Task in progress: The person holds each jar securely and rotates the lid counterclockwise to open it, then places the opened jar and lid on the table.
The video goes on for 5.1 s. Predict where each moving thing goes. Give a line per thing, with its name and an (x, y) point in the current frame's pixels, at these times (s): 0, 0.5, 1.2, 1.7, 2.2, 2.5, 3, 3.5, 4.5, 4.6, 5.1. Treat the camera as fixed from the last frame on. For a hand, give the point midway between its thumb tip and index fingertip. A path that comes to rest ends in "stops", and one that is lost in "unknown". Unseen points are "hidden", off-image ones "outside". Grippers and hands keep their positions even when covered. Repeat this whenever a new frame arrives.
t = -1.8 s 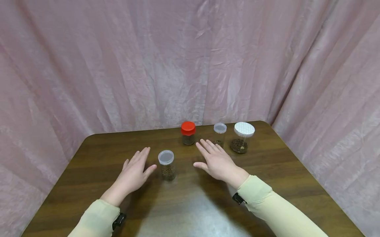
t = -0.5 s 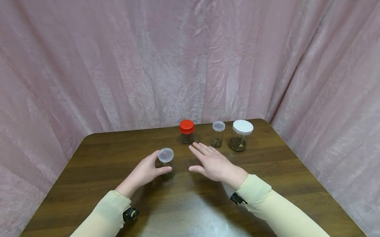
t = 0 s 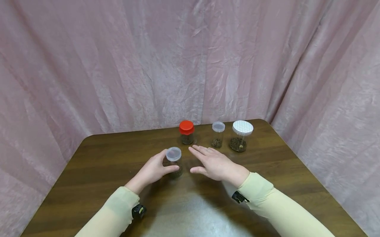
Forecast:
slim clear spice jar: (175, 165) (181, 163) (182, 161) stops
translucent plastic lid: (173, 153) (181, 151) (186, 150) (189, 149) stops
left hand: (176, 160) (183, 159) (184, 158) (186, 159) stops
right hand: (189, 158) (187, 152) (185, 148) stops

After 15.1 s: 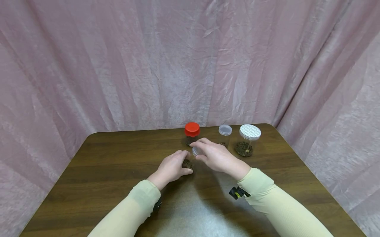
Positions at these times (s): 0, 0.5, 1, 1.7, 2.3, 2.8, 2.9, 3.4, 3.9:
slim clear spice jar: (189, 162) (189, 162) (189, 162) (189, 161) (189, 161) (188, 160) (187, 160) (181, 158) (167, 153)
left hand: (189, 165) (189, 165) (189, 164) (189, 164) (189, 164) (188, 164) (188, 164) (179, 163) (166, 158)

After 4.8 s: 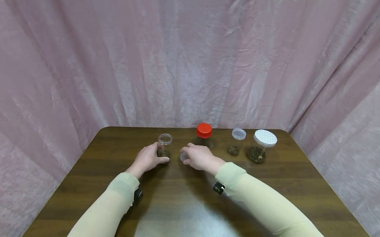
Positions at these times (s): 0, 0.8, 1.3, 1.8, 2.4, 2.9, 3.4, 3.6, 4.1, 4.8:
slim clear spice jar: (164, 149) (157, 146) stops
translucent plastic lid: (184, 157) (176, 154) (174, 153) (173, 154) (174, 153) (174, 153) (174, 153) (174, 153) (182, 156) (182, 156)
left hand: (165, 153) (159, 150) (157, 150) (157, 150) (157, 150) (157, 150) (157, 151) (157, 151) (157, 146) (160, 135)
right hand: (181, 158) (173, 156) (170, 156) (170, 156) (169, 156) (170, 156) (170, 156) (169, 156) (169, 151) (186, 143)

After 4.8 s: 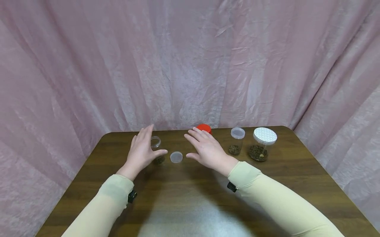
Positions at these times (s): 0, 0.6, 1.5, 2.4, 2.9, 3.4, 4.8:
jar with red lid: (203, 131) (203, 131) (203, 131) (201, 137) (201, 138) (200, 142) (199, 149)
left hand: (158, 138) (178, 140) (188, 148) (186, 152) (187, 154) (187, 156) (184, 159)
right hand: (184, 145) (197, 139) (202, 139) (198, 138) (199, 140) (199, 144) (199, 151)

